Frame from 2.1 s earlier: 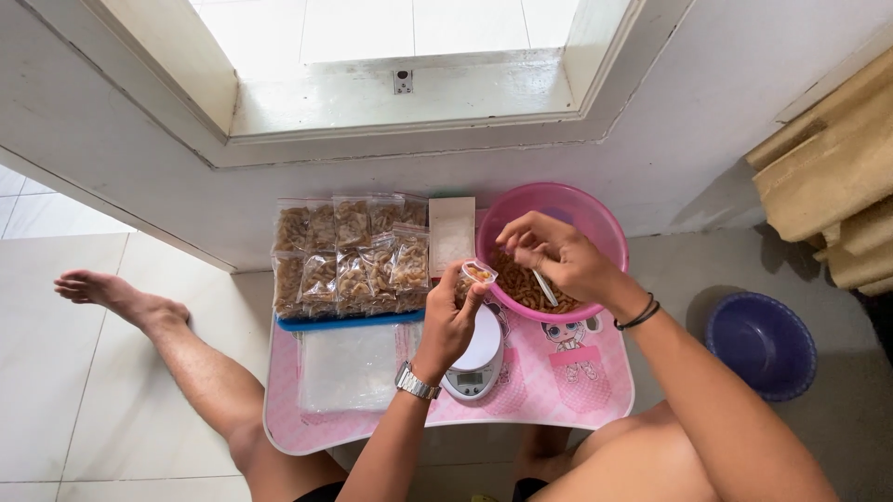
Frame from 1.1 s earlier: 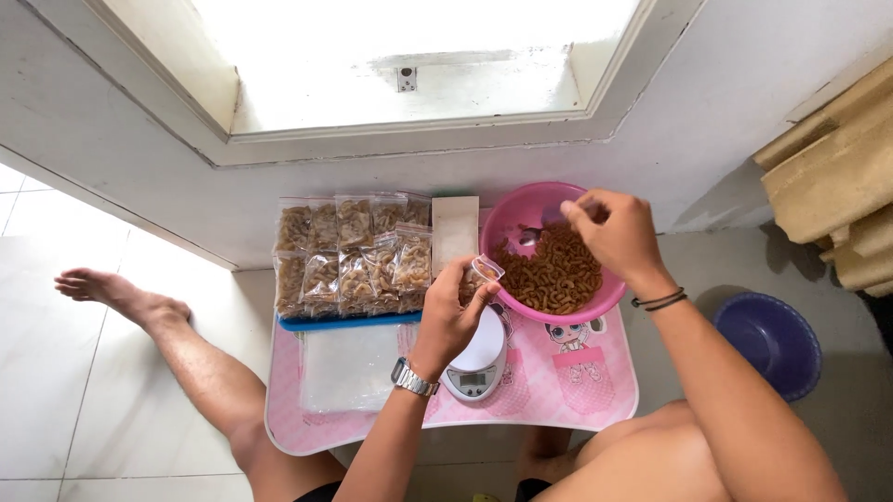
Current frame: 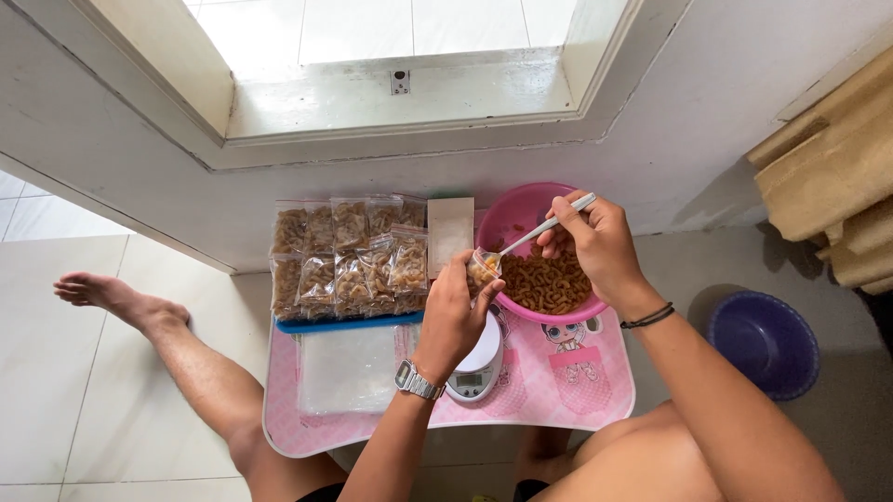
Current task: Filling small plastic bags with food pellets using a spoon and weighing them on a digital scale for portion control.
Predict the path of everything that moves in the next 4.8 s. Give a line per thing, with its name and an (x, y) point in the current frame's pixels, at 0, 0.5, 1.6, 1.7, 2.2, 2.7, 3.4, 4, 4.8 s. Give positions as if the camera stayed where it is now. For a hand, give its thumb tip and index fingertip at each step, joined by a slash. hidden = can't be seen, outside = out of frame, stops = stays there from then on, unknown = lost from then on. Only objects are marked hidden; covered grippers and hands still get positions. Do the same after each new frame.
small clear zip bag of snack pellets: (481, 272) (481, 274) (485, 272) (483, 274) (482, 275) (481, 277) (480, 279) (475, 280) (474, 294)
metal spoon: (539, 230) (560, 220) (547, 228) (548, 227) (573, 211) (545, 228) (552, 226) (538, 237) (514, 256)
left hand: (503, 282)/(478, 256) (503, 283)/(480, 255) (506, 282)/(481, 256) (506, 282)/(481, 256) (502, 283)/(480, 258) (504, 284)/(481, 258) (503, 285)/(480, 259) (459, 263)/(479, 260) (486, 276)/(493, 282)
right hand: (556, 196)/(548, 219) (593, 181)/(585, 200) (566, 193)/(559, 215) (572, 192)/(563, 213) (609, 175)/(600, 194) (572, 198)/(561, 217) (584, 187)/(576, 208) (552, 269)/(538, 266) (496, 285)/(500, 287)

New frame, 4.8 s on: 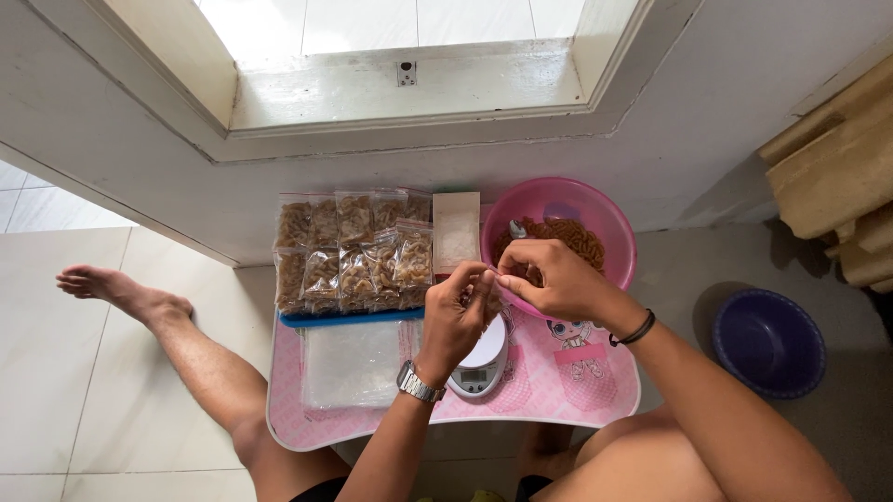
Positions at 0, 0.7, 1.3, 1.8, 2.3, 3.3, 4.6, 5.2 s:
small clear zip bag of snack pellets: (479, 290) (483, 298) (475, 295) (472, 300) (463, 326) (487, 319) (481, 295) (477, 291)
left hand: (491, 272)/(499, 279) (474, 283)/(479, 274) (478, 314)/(465, 269) (469, 308)/(466, 299) (455, 305)/(442, 284) (489, 336)/(474, 306) (504, 299)/(489, 278) (506, 304)/(475, 271)
right hand: (502, 282)/(505, 283) (505, 279)/(510, 286) (484, 307)/(493, 291) (474, 321)/(478, 301) (471, 334)/(483, 323) (495, 296)/(499, 282) (478, 255)/(511, 287) (543, 259)/(547, 263)

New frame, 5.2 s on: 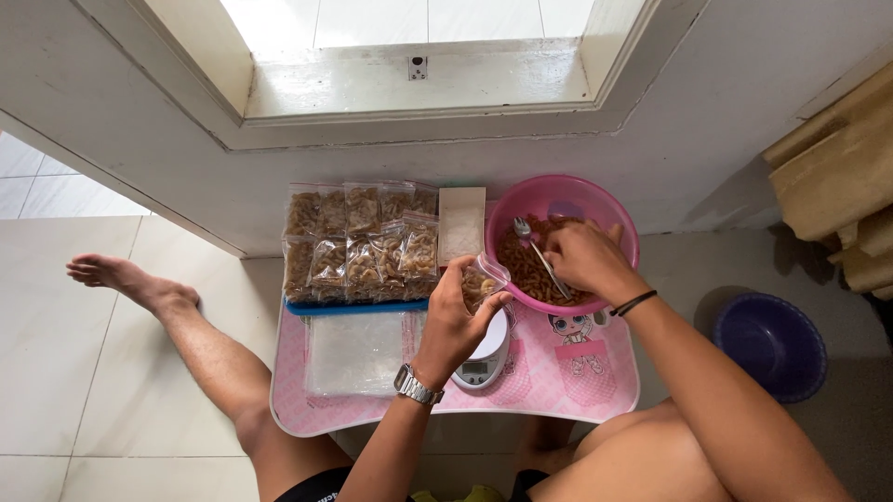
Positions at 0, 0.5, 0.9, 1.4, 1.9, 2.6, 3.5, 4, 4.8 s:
metal spoon: (540, 257) (537, 253) (565, 215) (552, 225) (539, 229) (567, 211) (534, 226) (536, 228) (544, 229)
left hand: (511, 294)/(481, 262) (505, 288)/(483, 259) (508, 294)/(487, 265) (501, 286)/(480, 261) (502, 285)/(481, 258) (504, 289)/(483, 264) (502, 288)/(481, 262) (511, 294)/(492, 265) (517, 299)/(497, 271)
right hand: (549, 253)/(552, 258) (549, 270)/(566, 276) (571, 193)/(577, 208) (562, 201)/(554, 215) (554, 198)/(549, 215) (594, 178)/(587, 197) (554, 201)/(547, 219) (550, 203)/(545, 223) (564, 193)/(559, 213)

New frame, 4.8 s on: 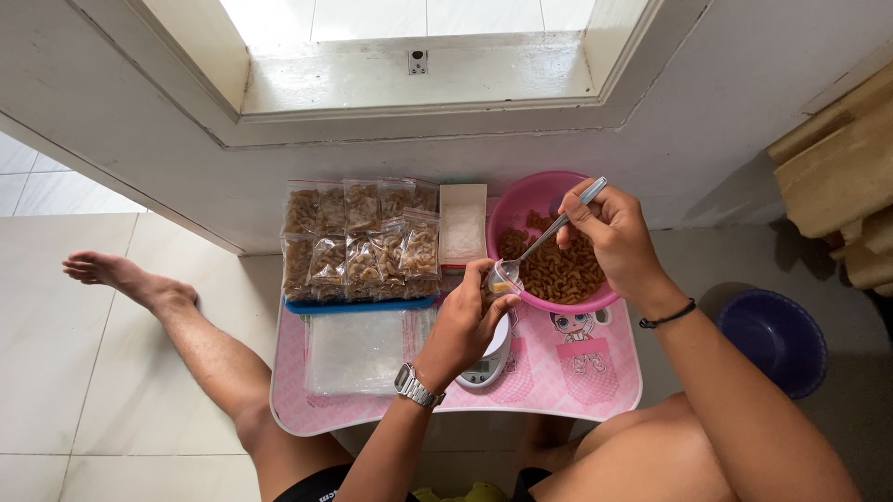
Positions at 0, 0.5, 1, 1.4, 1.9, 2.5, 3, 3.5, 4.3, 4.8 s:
small clear zip bag of snack pellets: (498, 283) (488, 281) (480, 291) (486, 298) (480, 290) (473, 277) (469, 290) (467, 315) (479, 309) (479, 309)
metal spoon: (550, 231) (573, 220) (546, 266) (528, 239) stops
left hand: (519, 299)/(499, 270) (514, 295)/(488, 267) (482, 272)/(490, 279) (494, 280)/(499, 288) (483, 272)/(490, 276) (473, 289)/(452, 255) (477, 298)/(465, 270) (467, 321)/(458, 303) (468, 312)/(472, 299) (466, 319)/(463, 311)
right hand: (567, 191)/(561, 211) (582, 190)/(580, 204) (556, 277)/(551, 283) (500, 293)/(507, 291) (503, 294)/(506, 295) (505, 272)/(506, 274) (484, 296)/(487, 293) (478, 329)/(489, 320) (487, 306)/(490, 295) (487, 299)/(490, 287)

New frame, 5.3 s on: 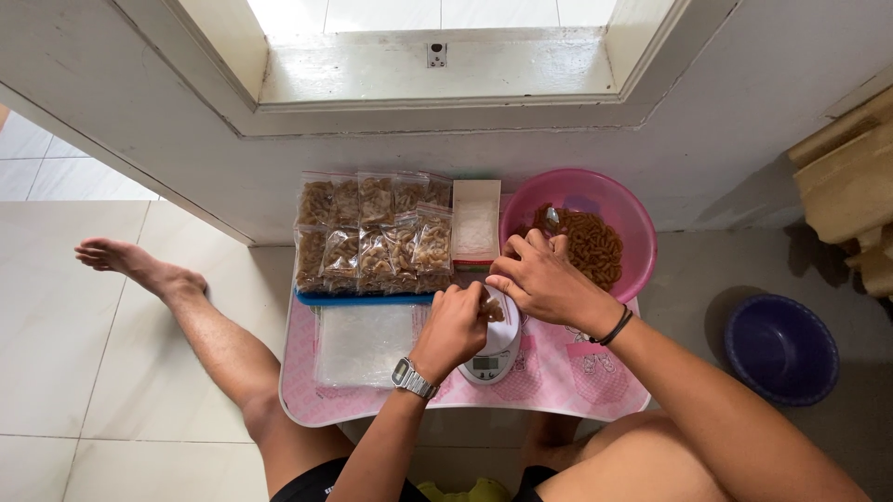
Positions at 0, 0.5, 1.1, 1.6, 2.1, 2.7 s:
small clear zip bag of snack pellets: (491, 308) (492, 309) (491, 301) (487, 283) (490, 287) (489, 290)
left hand: (483, 319)/(481, 310) (491, 315)/(492, 287) (485, 311)/(480, 296) (493, 287)/(486, 277) (509, 293)/(496, 269) (513, 301)/(497, 270)
right hand: (491, 282)/(501, 279) (493, 278)/(500, 275) (495, 276)/(501, 270) (501, 286)/(498, 280) (492, 265)/(512, 278) (571, 263)/(582, 276)

